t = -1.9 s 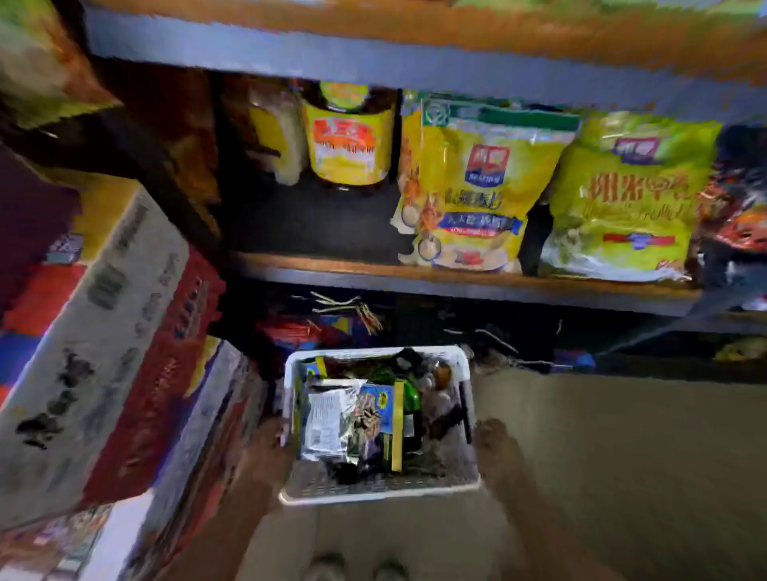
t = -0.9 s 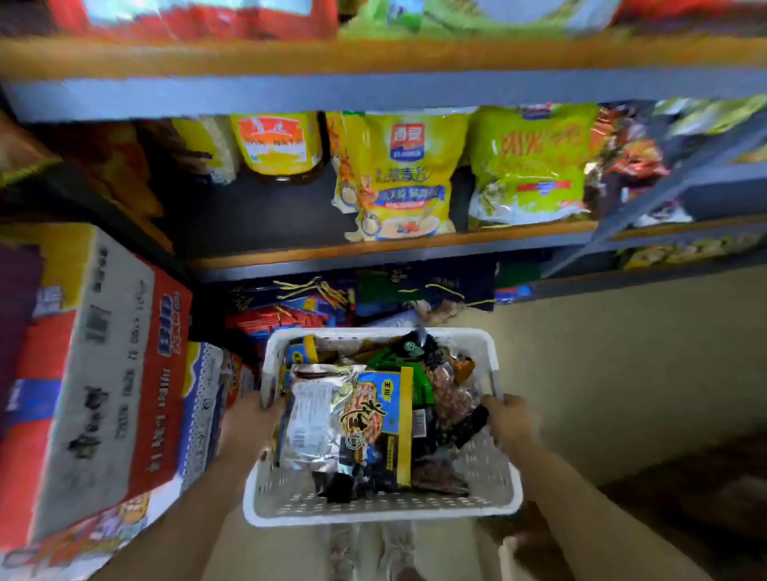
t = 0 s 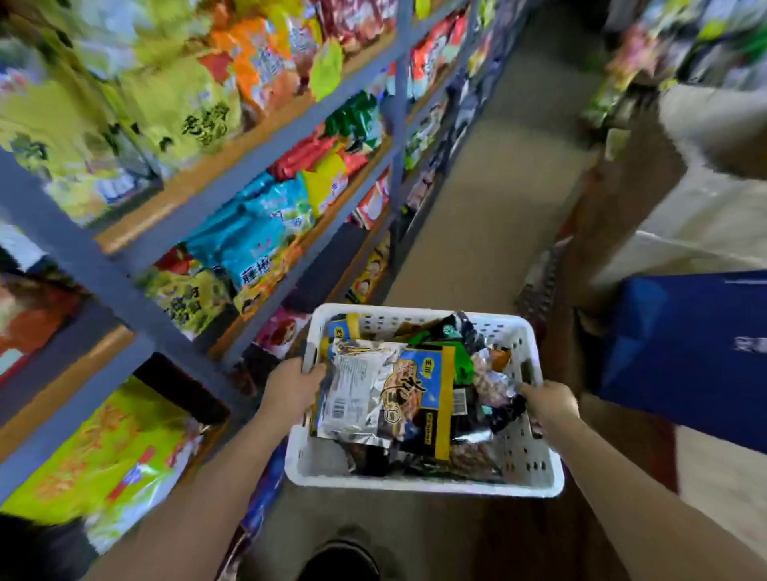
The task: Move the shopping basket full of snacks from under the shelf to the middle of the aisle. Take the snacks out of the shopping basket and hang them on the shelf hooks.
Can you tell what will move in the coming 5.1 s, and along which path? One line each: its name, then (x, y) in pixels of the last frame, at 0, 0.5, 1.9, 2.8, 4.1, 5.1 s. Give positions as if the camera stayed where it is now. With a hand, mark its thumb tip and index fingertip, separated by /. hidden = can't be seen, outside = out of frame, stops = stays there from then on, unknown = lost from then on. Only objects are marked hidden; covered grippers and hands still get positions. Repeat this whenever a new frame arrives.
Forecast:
white plastic shopping basket: (424, 399) (476, 204) (565, 63) (672, 46) (756, 172) (734, 198)
blue and yellow peanut bag: (386, 397) (386, 397) (386, 397) (386, 397) (386, 397) (732, 182)
green and black peanut bag: hidden hidden hidden hidden (760, 178) (747, 190)
left hand: (321, 365)/(312, 385) (417, 173)/(414, 177) (537, 51)/(534, 53) (666, 31)/(661, 30) (755, 154)/(752, 154) (732, 182)/(739, 183)
right hand: (515, 387)/(524, 402) (546, 218)/(549, 225) (601, 70)/(604, 66) (696, 55)/(690, 51) outside (754, 193)/(751, 198)

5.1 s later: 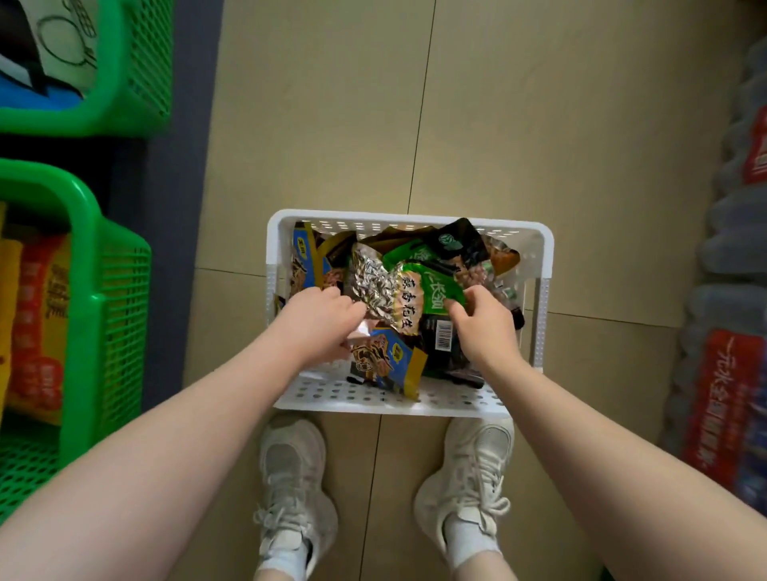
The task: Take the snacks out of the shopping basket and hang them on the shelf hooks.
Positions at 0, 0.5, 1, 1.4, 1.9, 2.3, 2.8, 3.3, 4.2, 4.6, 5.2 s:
blue and yellow peanut bag: (366, 353) (343, 365) (283, 419) hidden hidden hidden hidden hidden hidden hidden hidden
green and black peanut bag: (407, 297) (401, 297) (437, 289) hidden hidden hidden hidden hidden hidden hidden hidden
green and black peanut bag: (441, 329) (438, 327) (454, 289) hidden hidden hidden hidden hidden hidden hidden hidden
left hand: (354, 344)/(352, 313) (263, 412)/(292, 383) outside unknown
right hand: (448, 295)/(457, 293) (444, 284)/(452, 290) (732, 547)/(600, 396) unknown

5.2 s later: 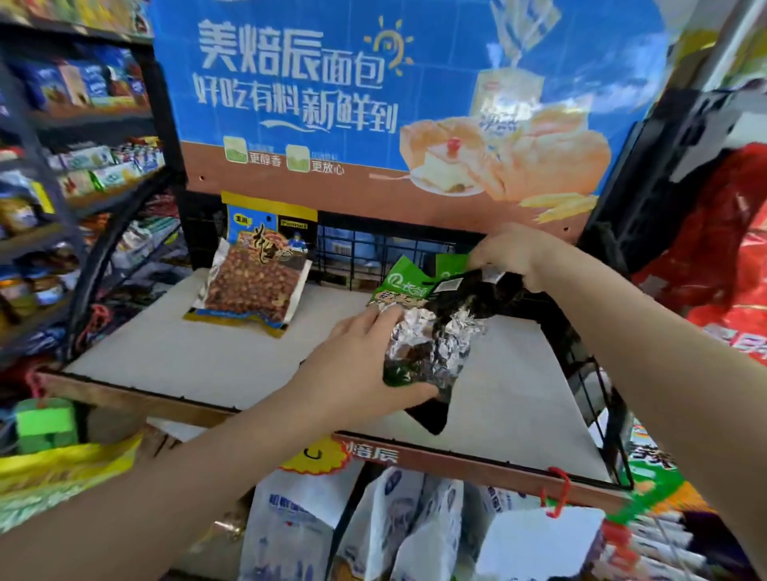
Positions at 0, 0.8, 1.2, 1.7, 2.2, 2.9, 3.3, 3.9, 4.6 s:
green and black peanut bag: (401, 323) (412, 306) (460, 294) (479, 304) (479, 304) hidden hidden hidden hidden
green and black peanut bag: (449, 335) (514, 281) (513, 285) (473, 322) (484, 351) hidden hidden hidden hidden
left hand: (435, 378)/(406, 294) (387, 335)/(389, 309) (438, 312)/(437, 292) (404, 329)/(418, 325) outside outside outside outside outside
right hand: (469, 273)/(460, 257) (506, 221)/(510, 212) (508, 213)/(506, 213) (508, 246)/(519, 233) outside outside outside outside outside

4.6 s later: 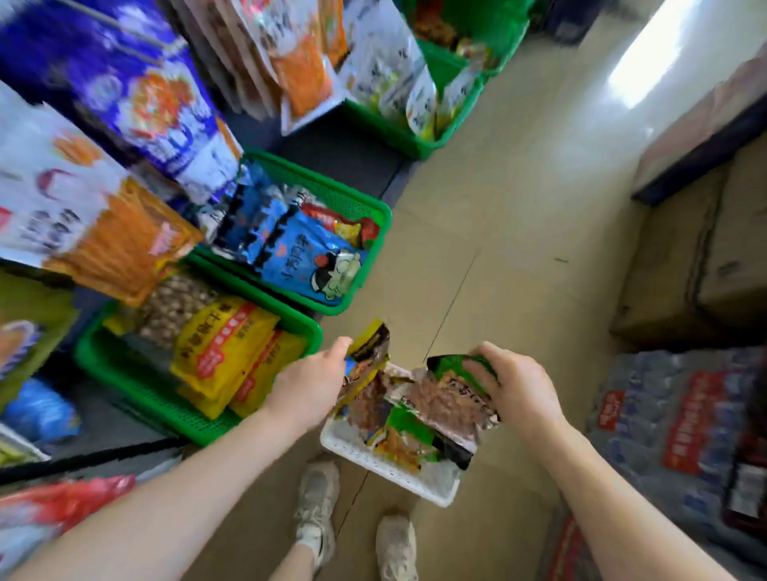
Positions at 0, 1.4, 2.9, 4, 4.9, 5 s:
green and black peanut bag: hidden hidden outside (407, 427) (432, 429) (439, 422)

